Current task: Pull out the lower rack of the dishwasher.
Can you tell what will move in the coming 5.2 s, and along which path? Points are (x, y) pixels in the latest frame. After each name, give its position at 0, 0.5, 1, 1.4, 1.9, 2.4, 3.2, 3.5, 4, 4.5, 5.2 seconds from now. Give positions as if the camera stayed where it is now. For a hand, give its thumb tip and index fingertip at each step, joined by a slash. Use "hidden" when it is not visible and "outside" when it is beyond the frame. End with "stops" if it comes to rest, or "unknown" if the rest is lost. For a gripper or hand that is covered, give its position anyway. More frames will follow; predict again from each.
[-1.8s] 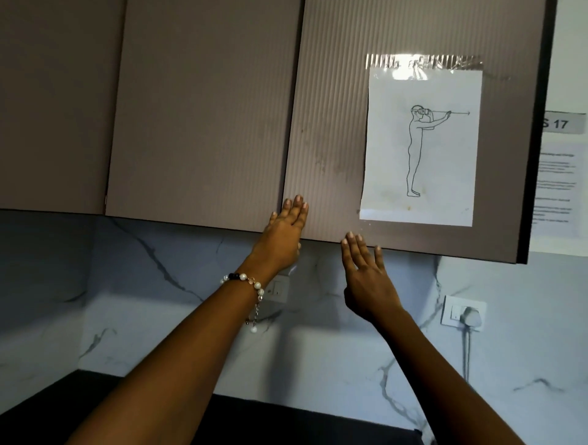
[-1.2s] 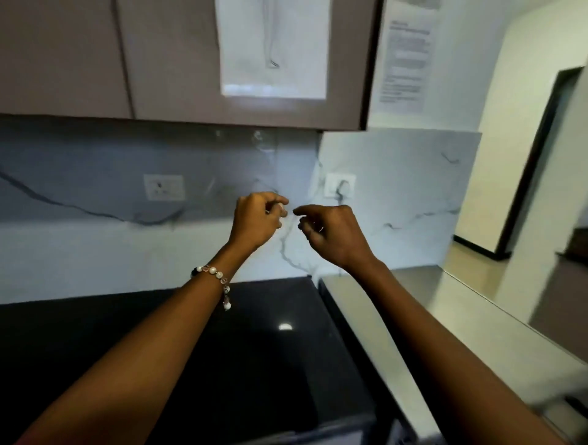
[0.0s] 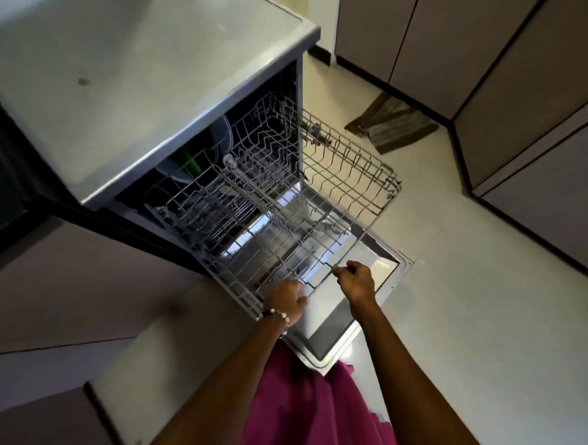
empty upper wire dishwasher rack: (276, 202) (276, 201) (254, 185) (242, 166) (227, 158) (219, 146) (207, 168) stops
lower wire dishwasher rack with cutlery basket: (225, 200) (225, 200) (225, 200) (225, 200) (225, 200) (225, 200) (225, 200) (231, 191) (251, 203) (284, 237) (302, 249)
left hand: (306, 299)/(302, 289) (299, 300)/(299, 291) (270, 257)/(267, 254) (236, 226)/(234, 221) (196, 191)/(197, 191) (192, 196)/(195, 190) (228, 233)/(221, 213) (228, 233)/(221, 218) (252, 266)/(250, 246) (291, 308)/(293, 287) (315, 334)/(313, 310)
right hand: (332, 267)/(344, 264) (322, 260)/(323, 260) (300, 234)/(296, 230) (266, 204)/(267, 196) (234, 173)/(233, 167) (226, 169)/(226, 165) (245, 215)/(234, 195) (240, 212)/(233, 196) (267, 232)/(268, 230) (317, 276)/(312, 269) (345, 306)/(337, 289)

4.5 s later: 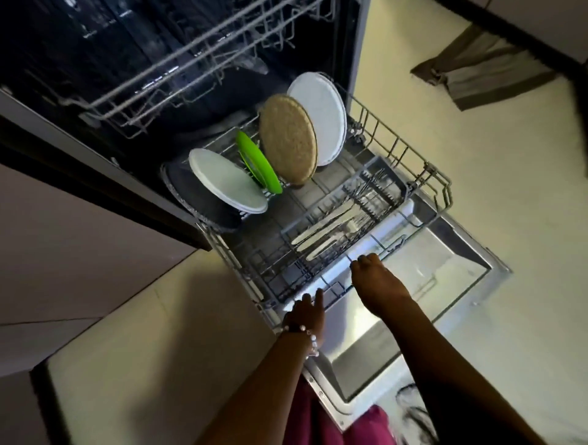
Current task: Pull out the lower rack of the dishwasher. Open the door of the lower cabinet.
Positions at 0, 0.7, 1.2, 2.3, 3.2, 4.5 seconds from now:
lower wire dishwasher rack with cutlery basket: (312, 206) (339, 232) stops
brown cabinet door with black handle: (78, 248) (78, 248) (78, 248) (78, 248) (22, 258) (120, 233)
left hand: (312, 320)/(318, 286) (348, 373)/(349, 330) (311, 341)/(320, 321) outside unknown
right hand: (363, 275)/(356, 261) (412, 336)/(397, 303) (375, 328)/(368, 309) outside unknown

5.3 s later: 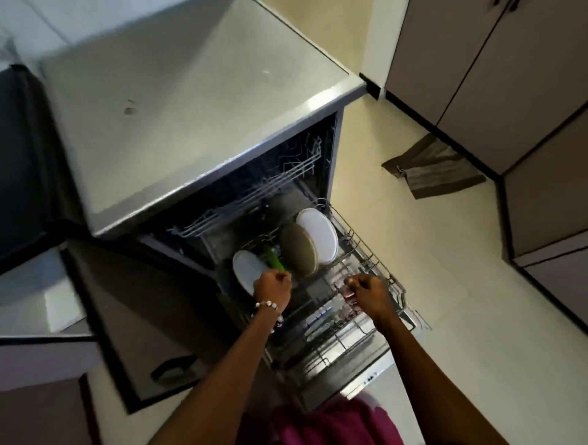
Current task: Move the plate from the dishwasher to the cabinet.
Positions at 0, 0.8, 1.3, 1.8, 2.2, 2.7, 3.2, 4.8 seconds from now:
tan speckled plate: (299, 249) (293, 237) (298, 228) (273, 275) (60, 424) outside outside (49, 246)
white plate with raised rim: (319, 234) (320, 230) (337, 222) (335, 261) outside outside outside (89, 228)
left hand: (289, 280)/(292, 282) (315, 242)/(299, 239) (312, 237)/(309, 243) (268, 291)/(268, 287) outside outside outside (54, 245)/(56, 241)
right hand: (354, 286)/(344, 291) (328, 241)/(332, 241) (347, 234)/(353, 241) (355, 258)/(358, 260) (170, 406)/(254, 425) outside outside (111, 232)/(106, 224)

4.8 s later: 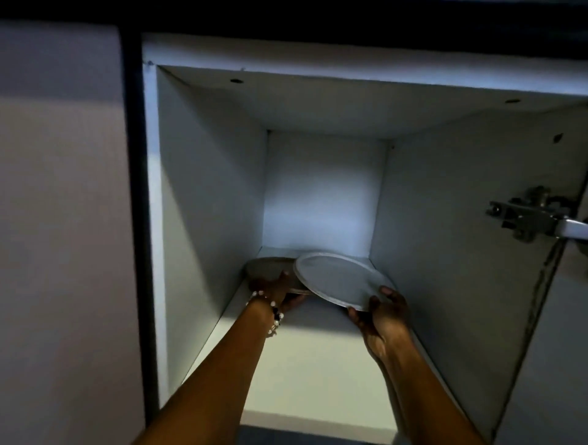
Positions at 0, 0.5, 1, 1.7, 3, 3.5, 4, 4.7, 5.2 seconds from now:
tan speckled plate: (274, 273) (282, 261) (284, 265) (278, 262) stops
white plate with raised rim: (343, 280) (337, 269) stops
left hand: (291, 269)/(284, 273) (292, 270)/(279, 269) (277, 267)/(261, 259) (293, 324)/(306, 324) unknown
right hand: (368, 305)/(377, 286) (360, 287)/(367, 274) (355, 286)/(358, 279) (382, 321)/(377, 322) unknown

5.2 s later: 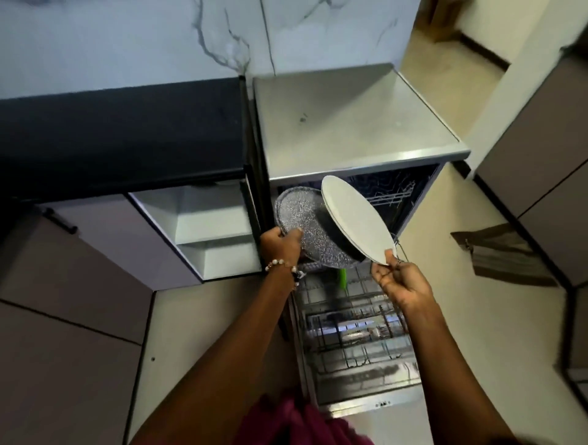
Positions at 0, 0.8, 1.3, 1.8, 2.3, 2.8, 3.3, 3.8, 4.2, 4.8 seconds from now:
dark gray speckled plate: (314, 228) (110, 246) (169, 235) (190, 214) (196, 214) (197, 214) (197, 213) stops
flat off-white plate: (358, 220) (188, 226) (206, 223) (224, 204) (227, 206) (228, 207) (224, 209) (225, 208) (218, 205) (218, 205)
left hand: (301, 230)/(298, 237) (93, 257)/(87, 267) (163, 236)/(164, 238) (188, 215)/(184, 224) (188, 220)/(178, 219) (193, 222)/(182, 219) (195, 221)/(190, 219) (196, 221)/(194, 214) (195, 229)/(202, 226) (170, 216)/(179, 211)
right hand: (379, 256)/(381, 251) (199, 250)/(205, 242) (214, 234)/(220, 229) (231, 216)/(231, 212) (235, 214)/(235, 213) (237, 214)/(244, 216) (225, 216)/(236, 222) (233, 215)/(240, 216) (218, 216)/(218, 224) (191, 205)/(189, 213)

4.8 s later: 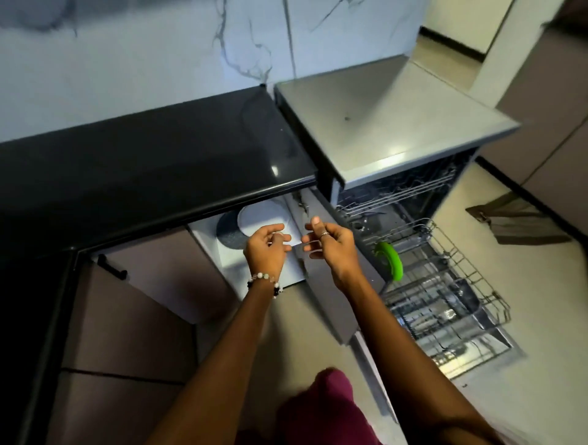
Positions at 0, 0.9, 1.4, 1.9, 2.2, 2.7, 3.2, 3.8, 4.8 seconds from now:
small green plastic plate: (390, 261) (390, 261) (390, 261) (389, 255) (405, 247) (463, 232) (372, 229) (269, 290) (266, 261)
left hand: (276, 236)/(282, 229) (439, 246)/(444, 243) unknown
right hand: (314, 219)/(305, 229) (491, 258)/(482, 258) (412, 274)/(413, 270) (394, 265)/(395, 266) (411, 254)/(412, 256) (492, 232)/(489, 227) (410, 219)/(402, 210) (290, 278)/(286, 279) (271, 260)/(276, 258)

